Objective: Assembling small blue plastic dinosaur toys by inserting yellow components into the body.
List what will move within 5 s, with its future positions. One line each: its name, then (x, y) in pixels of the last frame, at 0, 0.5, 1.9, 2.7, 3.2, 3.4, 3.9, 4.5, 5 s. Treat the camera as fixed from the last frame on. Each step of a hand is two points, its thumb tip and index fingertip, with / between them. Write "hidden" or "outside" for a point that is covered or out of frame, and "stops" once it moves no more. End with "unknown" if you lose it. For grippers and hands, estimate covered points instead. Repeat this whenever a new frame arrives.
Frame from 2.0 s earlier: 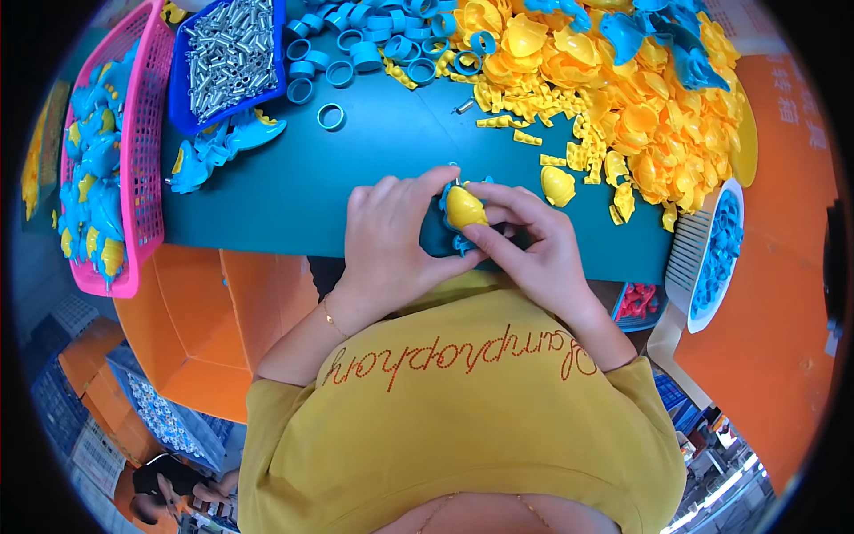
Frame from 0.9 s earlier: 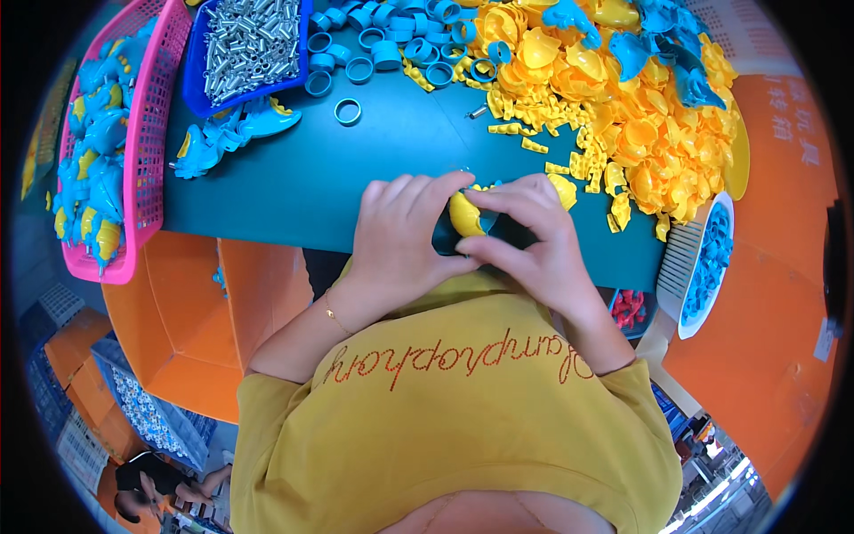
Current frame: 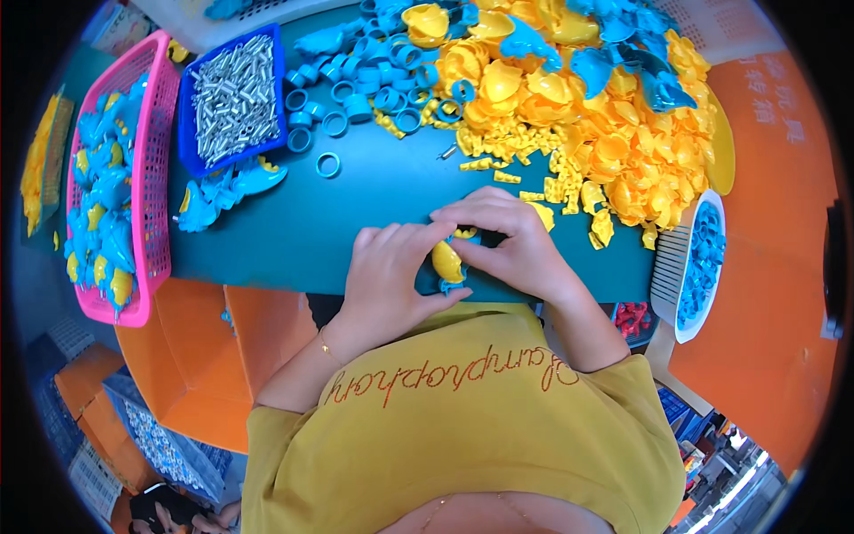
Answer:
blue dinosaur body half with yellow teeth and metal pin: (455, 263) (454, 263) (416, 244) (437, 251) (440, 249) (440, 248) (436, 245) (435, 249) (437, 253)
yellow dinosaur belly piece: (446, 262) (442, 260) (396, 250) (427, 244) (431, 244) (430, 243) (426, 237) (424, 241) (428, 247)
blue dinosaur shell half: (591, 68) (591, 68) (468, 218) (446, 241) (451, 241) (450, 239) (446, 236) (444, 241) (447, 243)
left hand: (464, 291)/(450, 225) (459, 293)/(449, 235) (422, 286)/(397, 222) (445, 280)/(425, 203) (445, 278)/(429, 205) (444, 276)/(429, 204) (455, 271)/(430, 207) (448, 275)/(428, 204) (444, 278)/(433, 206)
right hand: (453, 247)/(436, 216) (447, 241)/(431, 212) (473, 227)/(475, 182) (459, 286)/(449, 224) (464, 285)/(451, 224) (466, 287)/(451, 226) (446, 273)/(451, 221) (463, 284)/(444, 227) (466, 280)/(440, 229)

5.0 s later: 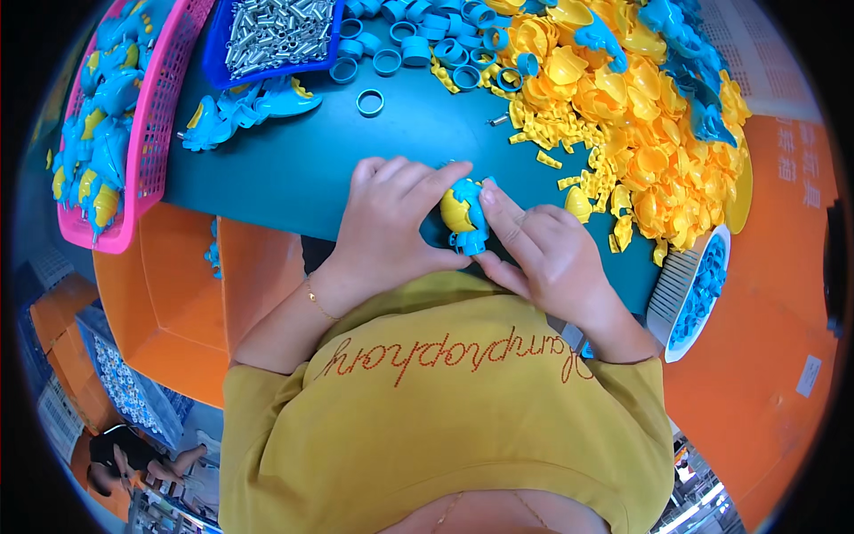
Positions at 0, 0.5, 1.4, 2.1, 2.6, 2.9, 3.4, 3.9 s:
blue dinosaur body half with yellow teeth and metal pin: (463, 219) (464, 219) (473, 231) (446, 231) (460, 245) (466, 252) (447, 238) (379, 216)
yellow dinosaur belly piece: (455, 211) (456, 213) (468, 221) (463, 223) (461, 223) (460, 223) (457, 222) (380, 198)
blue dinosaur shell half: (474, 211) (473, 210) (480, 202) (452, 207) (465, 227) (476, 231) (462, 211) (379, 181)
left hand: (461, 248)/(470, 169) (461, 248)/(471, 169) (465, 243)/(468, 163) (464, 246)/(457, 181) (478, 272)/(483, 206) (462, 269)/(477, 226) (471, 253)/(465, 197) (427, 226)/(403, 174)
right hand: (486, 254)/(476, 194) (489, 254)/(477, 195) (480, 251)/(497, 173) (477, 248)/(479, 193) (473, 257)/(477, 213) (485, 257)/(482, 226) (472, 236)/(480, 205) (475, 96)/(484, 82)

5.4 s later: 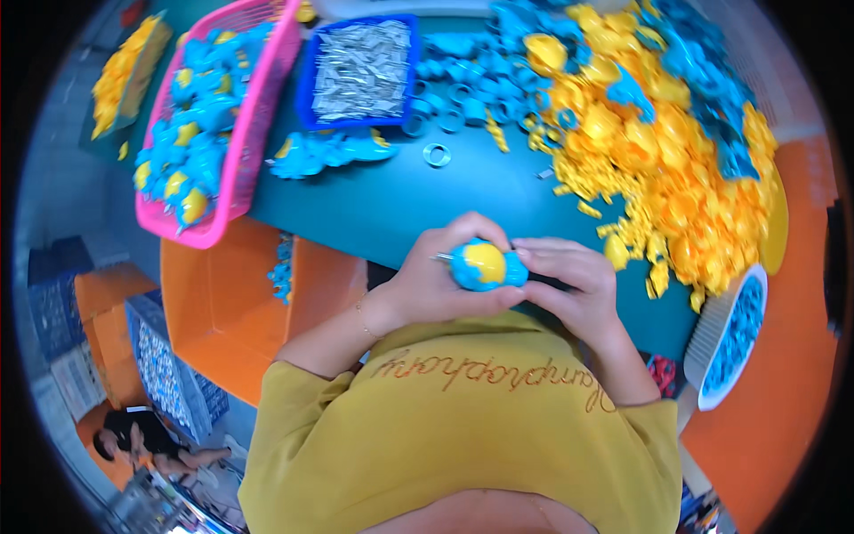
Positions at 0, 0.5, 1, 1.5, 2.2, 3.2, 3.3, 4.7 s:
blue dinosaur body half with yellow teeth and metal pin: (370, 148) (370, 148) (434, 210) (524, 248) (522, 248) (529, 241) (529, 241) (528, 252)
yellow dinosaur belly piece: hidden hidden hidden hidden (589, 234) (520, 246) (520, 245) (509, 250)
blue dinosaur shell half: (630, 93) (630, 93) (630, 93) (630, 93) (630, 93) (630, 93) (630, 93) (589, 168)
left hand: (509, 294)/(498, 245) (226, 100)/(175, 77) (415, 234)/(411, 224) (512, 286)/(531, 218) (516, 284)/(526, 220) (516, 282)/(520, 219) (516, 282)/(521, 218) (510, 291)/(531, 218)
right hand: (509, 303)/(510, 260) (514, 273)/(512, 243) (570, 244)/(574, 231) (645, 154)/(648, 140) (587, 239)/(593, 232) (523, 270)/(522, 259) (523, 268)/(523, 258) (602, 180)/(604, 168)

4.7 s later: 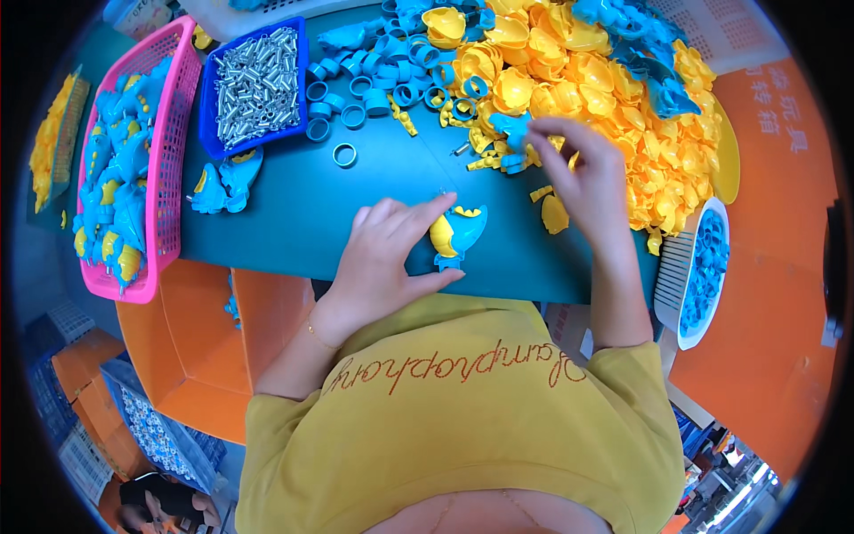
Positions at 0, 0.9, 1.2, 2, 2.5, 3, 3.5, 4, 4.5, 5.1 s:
blue dinosaur body half with yellow teeth and metal pin: (463, 234) (465, 232) (459, 236) (458, 233) (445, 230) (446, 233) (444, 242) (448, 239) (444, 256) (446, 249)
yellow dinosaur belly piece: (442, 235) (445, 235) (438, 238) (436, 235) (423, 233) (426, 236) (435, 237) (437, 232) (460, 242) hidden
blue plastic ring: (475, 88) (488, 88) (457, 162) stops
blue dinosaur shell half: hidden hidden hidden (607, 75) (498, 227) (492, 224) (452, 236) (456, 231) (444, 227) (451, 233)
left hand: (453, 276)/(458, 198) (455, 275)/(457, 196) (451, 275)/(451, 198) (450, 273)/(448, 197) (437, 272)/(431, 192) (438, 274)/(434, 194) (438, 278)/(443, 196) (448, 268)/(441, 191) (450, 281)/(436, 210) (439, 263)/(443, 226)
right hand: (528, 144)/(528, 132) (490, 101)/(498, 89) (459, 179)/(461, 158) (625, 70)/(629, 49) (516, 223)/(513, 193) (490, 269)/(497, 208) (465, 279)/(455, 221) (460, 272)/(453, 214) (463, 288)/(455, 226) (455, 259)/(448, 219)

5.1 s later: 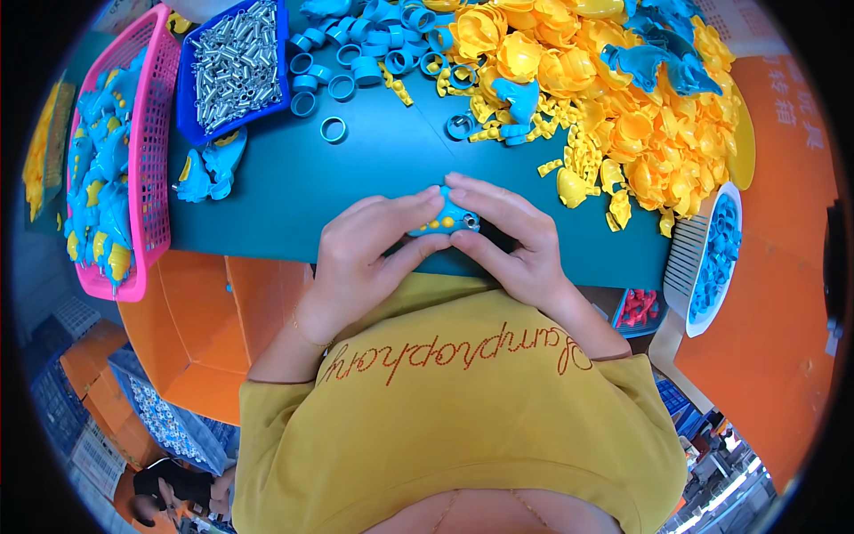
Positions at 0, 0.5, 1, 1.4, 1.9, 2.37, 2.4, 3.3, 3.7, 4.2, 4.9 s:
blue dinosaur body half with yellow teeth and metal pin: (446, 228) (439, 234) (369, 229) (394, 246) (383, 231) (106, 160) (115, 151) hidden hidden hidden hidden
yellow dinosaur belly piece: hidden hidden (371, 208) (398, 226) (393, 207) hidden hidden hidden hidden hidden hidden
blue plastic ring: (459, 127) (459, 127) (462, 138) (459, 223) (420, 241) hidden hidden hidden hidden hidden hidden
blue dinosaur shell half: (451, 211) (442, 204) (366, 189) (391, 206) (371, 203) (112, 143) (114, 136) hidden hidden hidden hidden
blue dinosaur body half with yellow teeth and metal pin: (224, 156) (224, 156) (224, 156) (224, 156) (224, 156) (224, 156) (224, 156) (444, 199) (447, 198) (445, 198) (454, 197)
yellow dinosaur belly piece: hidden hidden hidden hidden hidden hidden hidden hidden hidden (489, 198) (448, 203)
left hand: (439, 243)/(442, 204) (453, 241)/(441, 172) (416, 230)/(377, 175) (445, 261)/(398, 191) (395, 218)/(374, 168) (124, 134)/(84, 117) (145, 134)/(107, 111) (453, 248)/(438, 191) (456, 242)/(440, 169) (455, 244)/(430, 166) (457, 242)/(439, 172)
right hand: (456, 239)/(448, 196) (443, 242)/(432, 205) (468, 160)/(466, 128) (454, 256)/(447, 207) (432, 266)/(424, 217) (451, 242)/(441, 212) (450, 242)/(442, 212) (577, 105)/(574, 90) (551, 73)/(539, 51) (490, 221)/(487, 191) (453, 226)/(448, 198)

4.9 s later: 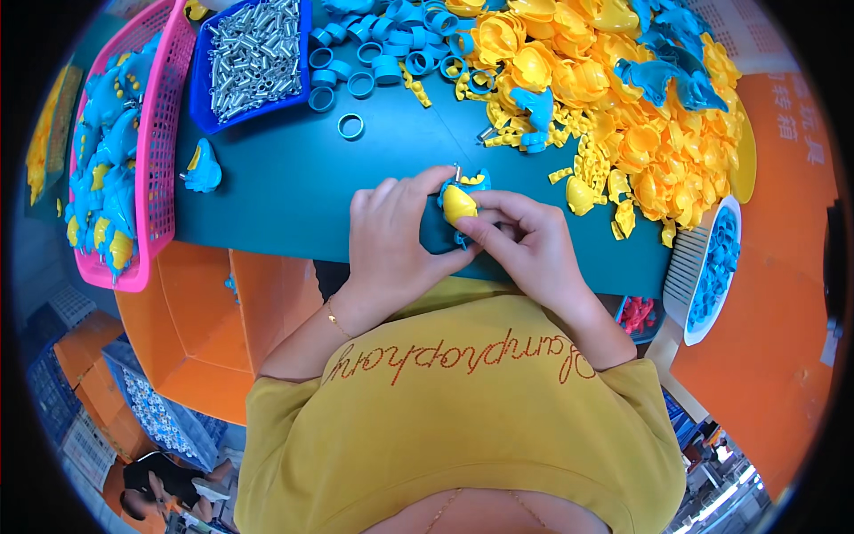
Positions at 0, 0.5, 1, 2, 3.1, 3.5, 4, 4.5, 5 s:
blue dinosaur body half with yellow teeth and metal pin: (466, 200) (472, 205) (471, 214) (471, 209) (457, 213) (456, 214) (459, 216) stops
yellow dinosaur belly piece: (459, 206) (451, 216) (459, 212) (448, 215) (431, 217) (432, 217) (449, 212) stops
blue dinosaur shell half: (646, 77) (646, 77) (646, 77) (646, 77) (523, 253) (514, 215) (468, 210) stops
left hand: (466, 244)/(452, 174) (455, 249)/(457, 180) (462, 250)/(455, 174) (461, 252)/(458, 184) (443, 254)/(444, 187) (445, 255)/(437, 182) (466, 258)/(453, 173) stops
right hand: (463, 228)/(458, 201) (455, 244)/(457, 213) (472, 220)/(482, 201) (609, 101)/(613, 75) (567, 263)/(534, 238) (517, 260)/(506, 196) (461, 265)/(467, 191) (468, 268)/(471, 192) (471, 264)/(468, 189)

